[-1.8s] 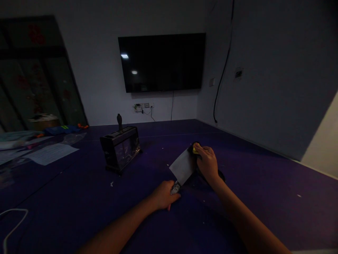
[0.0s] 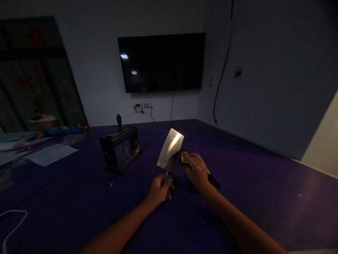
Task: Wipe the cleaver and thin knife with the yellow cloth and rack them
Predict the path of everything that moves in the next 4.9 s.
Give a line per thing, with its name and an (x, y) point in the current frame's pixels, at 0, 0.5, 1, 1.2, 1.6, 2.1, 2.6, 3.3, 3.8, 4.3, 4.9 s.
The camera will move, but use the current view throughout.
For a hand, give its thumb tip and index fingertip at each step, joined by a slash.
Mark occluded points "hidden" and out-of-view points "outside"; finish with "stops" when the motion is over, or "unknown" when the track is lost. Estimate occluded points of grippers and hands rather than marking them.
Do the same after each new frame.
steel cleaver: (170, 153) (174, 157) (177, 160) (175, 159) (170, 159) (170, 159) (163, 158) (175, 163) (178, 166) (166, 159) (164, 159)
yellow and dark gray cloth: (195, 167) (189, 175) (192, 177) (192, 177) (201, 158) (191, 164) (185, 173) (193, 163) (198, 160) (187, 170) (184, 174)
left hand: (172, 178)/(171, 181) (164, 175)/(158, 171) (175, 179)/(174, 186) (173, 177)/(171, 187) (171, 177)/(164, 187) (171, 179)/(165, 187) (166, 175)/(162, 181) (172, 184)/(165, 190) (174, 186)/(167, 190) (168, 178)/(162, 185) (166, 177)/(163, 182)
right hand: (190, 166)/(181, 156) (189, 154)/(182, 157) (185, 156)/(188, 158) (186, 155)/(187, 156) (197, 163)/(184, 150) (192, 169)/(176, 156) (184, 179)/(167, 170) (196, 166)/(182, 154) (200, 162)/(189, 149) (187, 174)/(171, 163) (183, 180)/(166, 173)

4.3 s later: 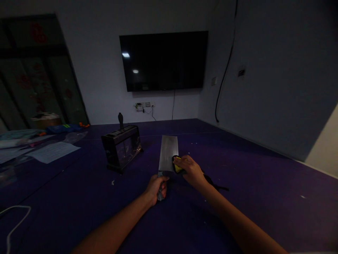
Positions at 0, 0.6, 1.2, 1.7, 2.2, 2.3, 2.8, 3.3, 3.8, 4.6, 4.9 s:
steel cleaver: (167, 158) (165, 158) (177, 164) (180, 166) (171, 159) (169, 158) (171, 159) (172, 161) (180, 168) (174, 161) (174, 161)
yellow and dark gray cloth: (187, 169) (185, 174) (192, 164) (198, 160) (184, 172) (182, 174) (183, 174) (184, 171) (196, 162) (187, 171) (184, 174)
left hand: (169, 178)/(163, 184) (167, 176)/(164, 181) (174, 185)/(168, 189) (175, 187)/(171, 188) (170, 180)/(166, 186) (168, 178)/(165, 185) (169, 181)/(165, 187) (172, 182)/(167, 188) (175, 188)/(171, 191) (173, 183)/(168, 188) (172, 182)/(167, 189)
right hand: (188, 174)/(172, 163) (184, 179)/(167, 172) (193, 168)/(179, 155) (199, 163)/(187, 150) (183, 178)/(167, 171) (181, 180)/(164, 174) (181, 180)/(165, 174) (184, 177)/(168, 168) (196, 165)/(185, 153) (185, 175)/(170, 167) (181, 177)/(166, 174)

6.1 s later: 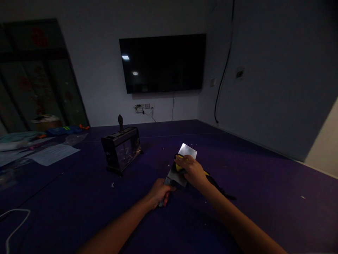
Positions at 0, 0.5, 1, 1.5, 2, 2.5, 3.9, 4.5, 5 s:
steel cleaver: (179, 170) (172, 161) (167, 159) (175, 164) (177, 163) (144, 119) (111, 122) (122, 114) (130, 129)
yellow and dark gray cloth: (191, 169) (184, 176) (184, 173) (195, 162) (201, 161) (195, 166) (193, 166) stops
left hand: (175, 188)/(171, 190) (169, 183)/(167, 189) (168, 180)/(165, 183) (172, 185)/(167, 189) (173, 184)/(168, 188) (134, 130)/(125, 131) (93, 118)/(95, 111) (118, 100)/(120, 104) (130, 124)/(132, 127)
right hand: (190, 173)/(174, 161) (181, 182)/(163, 175) (186, 178)/(169, 171) (196, 166)/(184, 155) (200, 163)/(192, 151) (195, 167)/(186, 158) (193, 168)/(184, 159) (192, 169)/(184, 159) (191, 170)/(182, 161)

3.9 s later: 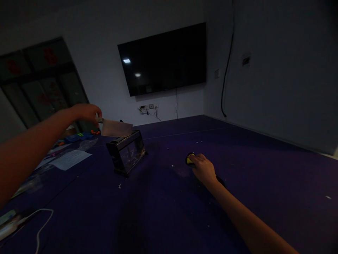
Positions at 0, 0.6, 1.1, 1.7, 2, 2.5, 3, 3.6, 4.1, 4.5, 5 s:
steel cleaver: (112, 128) (123, 119) (132, 132) (132, 129) stops
yellow and dark gray cloth: (198, 166) (197, 166) (196, 167) (196, 167) (196, 168) (196, 168) (198, 166) (191, 173) (192, 175) (187, 178) (186, 181)
thin knife with black handle: (122, 122) hidden hidden hidden (124, 130) (115, 113) (120, 100) (183, 165) (183, 164) (177, 168) (175, 166)
left hand: (96, 126)/(99, 119) (119, 106)/(121, 110) (132, 128)/(134, 130) (133, 130)/(139, 120) (130, 126)/(121, 125) (115, 97)/(108, 100) (120, 89)/(115, 82) (190, 198)/(194, 194) (187, 183)/(181, 179) (185, 179)/(185, 182) (182, 178)/(183, 184)
right hand: (197, 167)/(188, 158) (196, 168)/(187, 159) (195, 170)/(185, 161) (195, 170)/(185, 161) (195, 170)/(185, 161) (195, 170)/(185, 161) (196, 167)/(187, 156) (191, 157)/(186, 164) (186, 157)/(189, 162) (183, 159)/(181, 165) (177, 168)/(176, 168)

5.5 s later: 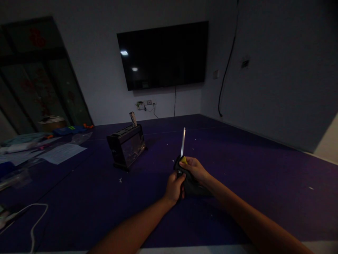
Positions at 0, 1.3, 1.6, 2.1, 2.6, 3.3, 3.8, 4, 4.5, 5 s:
yellow and dark gray cloth: (190, 177) (190, 177) (190, 177) (192, 179) (194, 178) (199, 172) (202, 170) (203, 170) (202, 169) (198, 171)
thin knife with black handle: (181, 159) (180, 160) (179, 160) (182, 161) (184, 160) (189, 163) (191, 165) (193, 165) (191, 165) (188, 165)
left hand: (186, 174)/(185, 179) (185, 174)/(185, 179) (185, 174)/(184, 178) (187, 176)/(186, 181) (188, 175)/(187, 180) (191, 179)/(189, 184) (193, 181)/(190, 186) (194, 182)/(190, 187) (193, 181)/(190, 187) (191, 180)/(189, 186)
right hand: (180, 163)/(179, 166) (180, 165)/(181, 166) (180, 165)/(182, 165) (182, 166)/(180, 166) (183, 164)/(183, 164) (191, 154)/(191, 155) unknown

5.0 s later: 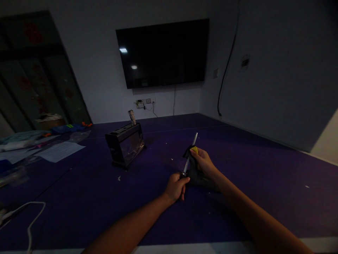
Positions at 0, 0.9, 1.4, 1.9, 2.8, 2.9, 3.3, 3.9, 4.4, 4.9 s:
yellow and dark gray cloth: (196, 169) (191, 175) (192, 173) (200, 170) (209, 167) (208, 167) (207, 167) (204, 168) (202, 169) (199, 171)
thin knife with black handle: (187, 163) (181, 160) (183, 159) (190, 163) (197, 170) (197, 170) (196, 168) (194, 169) (193, 168) (191, 168)
left hand: (190, 178)/(187, 184) (185, 174)/(184, 179) (186, 173)/(184, 178) (193, 178)/(189, 184) (198, 185)/(192, 192) (197, 185)/(190, 192) (195, 185)/(190, 189) stops
right hand: (190, 151)/(191, 154) (179, 159)/(180, 162) (182, 158)/(182, 160) (194, 148)/(194, 152) (212, 142)/(211, 146) (211, 142)/(211, 146) (209, 144)/(209, 147) (206, 145)/(207, 147) (204, 144)/(203, 148) (199, 145)/(199, 149)

